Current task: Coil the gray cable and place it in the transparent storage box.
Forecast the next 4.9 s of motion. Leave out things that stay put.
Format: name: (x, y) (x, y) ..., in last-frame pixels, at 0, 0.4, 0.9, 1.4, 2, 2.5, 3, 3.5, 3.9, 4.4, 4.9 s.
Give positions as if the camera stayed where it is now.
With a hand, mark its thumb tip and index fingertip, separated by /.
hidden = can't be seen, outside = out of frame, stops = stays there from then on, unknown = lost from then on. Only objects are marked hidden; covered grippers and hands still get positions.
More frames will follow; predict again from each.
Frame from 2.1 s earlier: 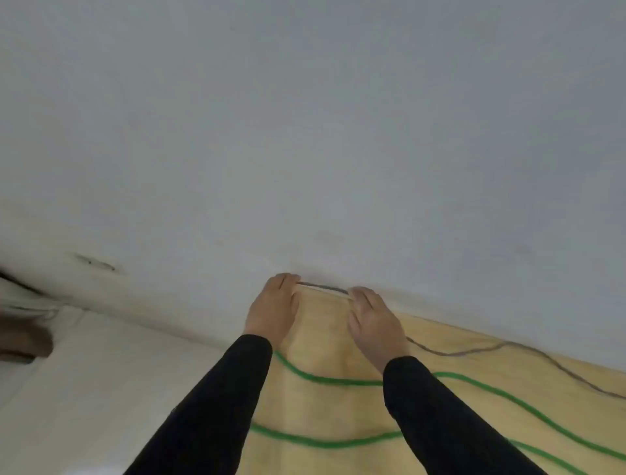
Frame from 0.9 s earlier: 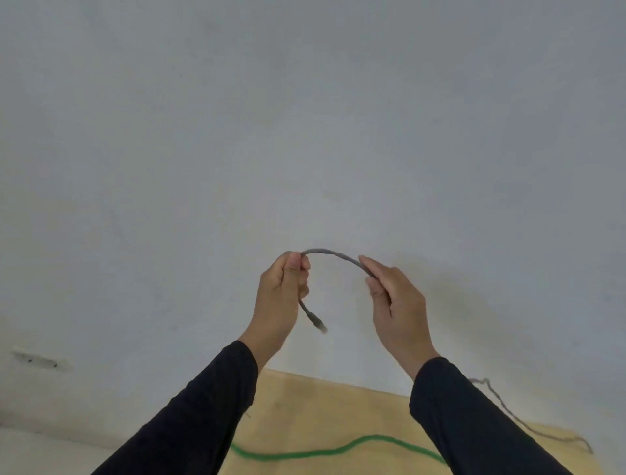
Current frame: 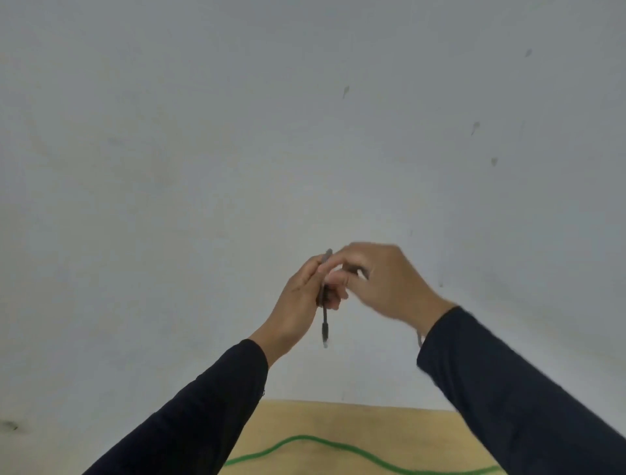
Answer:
gray ethernet cable: (326, 284) (339, 215) (319, 257) (317, 215) (346, 265) (261, 193) (329, 272) (272, 184) (326, 269) (325, 268) (304, 271)
left hand: (324, 263)/(346, 265) (302, 208)/(334, 199) (313, 254)/(335, 248) (292, 198)/(321, 185) (322, 258)/(362, 254) (268, 197)/(274, 174) (311, 257)/(346, 267) (255, 177)/(283, 158) (316, 262)/(330, 293) (302, 242)/(326, 265) (279, 237)/(300, 233)
right hand: (326, 273)/(322, 270) (357, 218)/(343, 218) (321, 245)/(314, 221) (338, 253)/(324, 245) (339, 228)/(328, 214) (302, 294)/(288, 278) (331, 248)/(318, 238) (319, 293)/(308, 280) (335, 253)/(328, 238) (329, 245)/(314, 220) (339, 259)/(318, 245)

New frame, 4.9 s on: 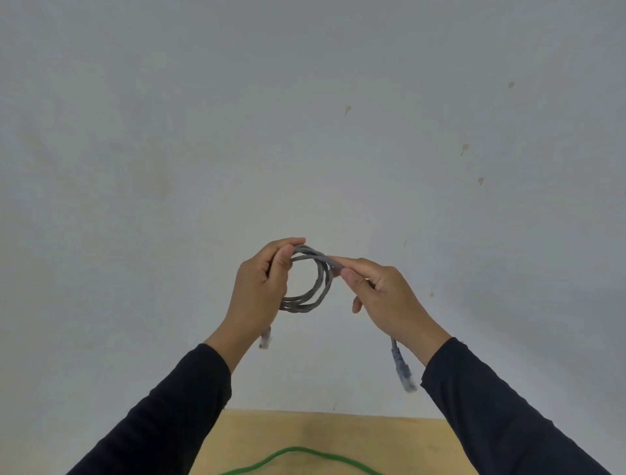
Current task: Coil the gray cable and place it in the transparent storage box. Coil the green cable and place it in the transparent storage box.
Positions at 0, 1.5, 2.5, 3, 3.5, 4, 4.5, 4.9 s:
gray ethernet cable: (307, 278) (314, 268) outside outside outside outside outside outside
left hand: (286, 245)/(307, 242) (283, 242)/(303, 238) outside/(258, 467) outside outside outside outside outside
right hand: (344, 267)/(324, 253) (338, 264)/(315, 269) outside/(293, 457) outside outside outside outside outside/(220, 474)

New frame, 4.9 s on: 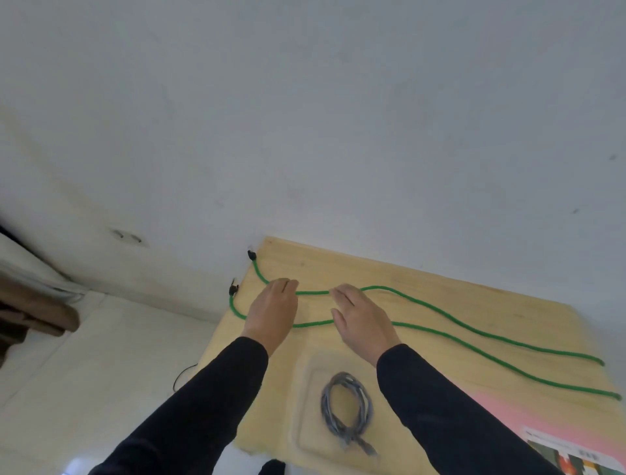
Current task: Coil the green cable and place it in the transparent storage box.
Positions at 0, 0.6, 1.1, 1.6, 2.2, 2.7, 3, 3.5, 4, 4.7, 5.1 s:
green ethernet cable: (401, 293) (397, 291) (414, 272) (429, 187) (555, 115) (514, 35) (437, 16) (505, 133) (479, 45) (481, 139) (471, 137)
left hand: (285, 320)/(291, 304) (281, 293)/(287, 289) (306, 214)/(316, 218) (408, 97)/(426, 96) (535, 117)/(560, 132) outside outside (547, 69)/(603, 77) outside (536, 41)/(526, 104) (479, 61)/(511, 56)
right hand: (334, 307)/(333, 289) (320, 304)/(314, 287) (352, 220)/(346, 206) (439, 210)/(425, 202) (573, 100)/(570, 68) (567, 32)/(538, 19) (480, 131)/(460, 135) (621, 15)/(587, 7) (477, 128)/(453, 116) (528, 77)/(520, 45) (553, 66)/(526, 58)

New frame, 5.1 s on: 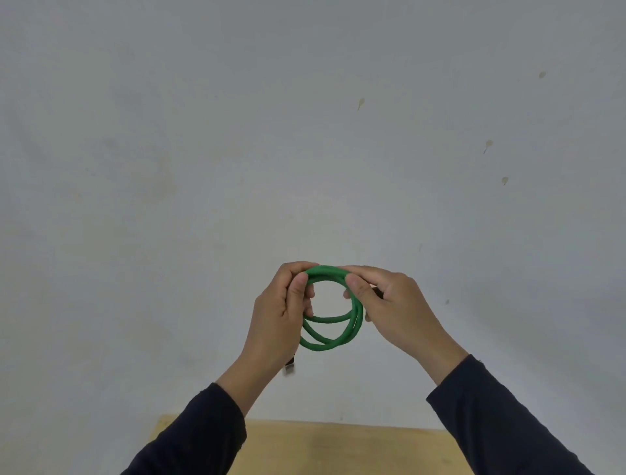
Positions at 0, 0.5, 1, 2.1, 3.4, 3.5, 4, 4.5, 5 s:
green ethernet cable: (330, 308) (326, 324) (333, 315) outside outside outside outside stops
left hand: (299, 273)/(320, 269) (305, 283)/(328, 283) (307, 278)/(327, 271) outside/(325, 473) outside outside outside outside outside
right hand: (349, 276)/(331, 270) (363, 272)/(352, 267) (356, 289)/(346, 288) outside outside outside outside outside outside

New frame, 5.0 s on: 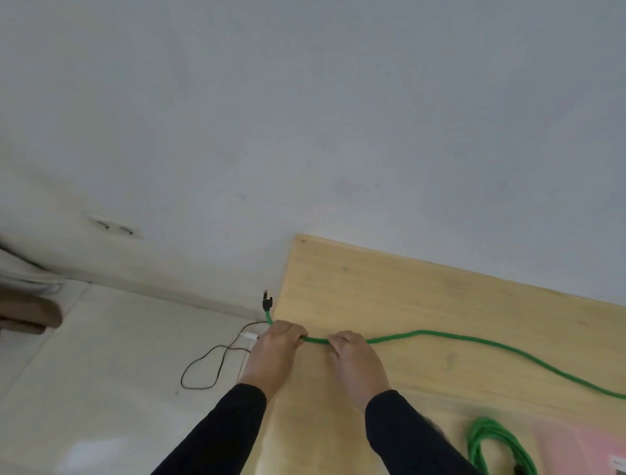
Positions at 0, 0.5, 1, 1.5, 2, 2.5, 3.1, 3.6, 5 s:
green ethernet cable: (465, 338) (374, 234) (567, 169) (586, 190) outside outside outside outside (615, 113)
left hand: (297, 345)/(303, 339) (322, 223)/(337, 222) (625, 116)/outside outside outside outside outside outside outside
right hand: (334, 344)/(328, 325) (420, 249)/(409, 230) (617, 193)/(619, 152) outside outside outside outside outside outside

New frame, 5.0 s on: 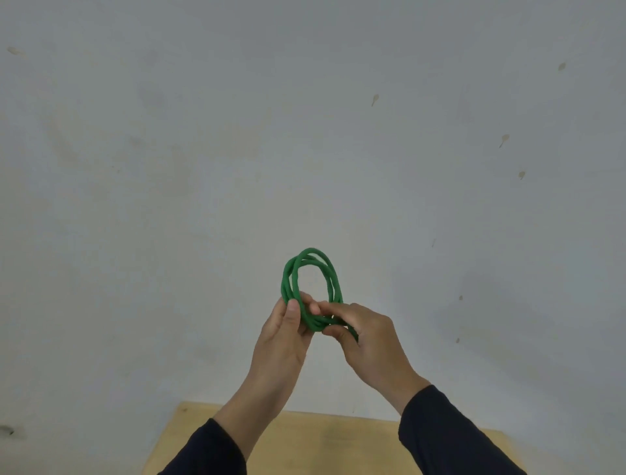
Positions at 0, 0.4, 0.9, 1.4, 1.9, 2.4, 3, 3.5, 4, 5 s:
green ethernet cable: (312, 289) (305, 319) (305, 306) (312, 312) (309, 311) (322, 315) (310, 316) (304, 329) (291, 381) outside
left hand: (296, 298)/(320, 302) (270, 294)/(295, 303) (267, 285)/(286, 292) (272, 293)/(291, 306) (270, 292)/(287, 298) (286, 293)/(305, 303) (276, 297)/(294, 310) (269, 306)/(291, 303) (261, 357)/(273, 333) outside
right hand: (325, 322)/(314, 304) (328, 337)/(316, 319) (343, 313)/(338, 305) (349, 301)/(349, 298) (356, 287)/(355, 288) (354, 297)/(351, 296) (339, 307)/(334, 313) (323, 329)/(320, 313) (314, 377)/(307, 346) outside

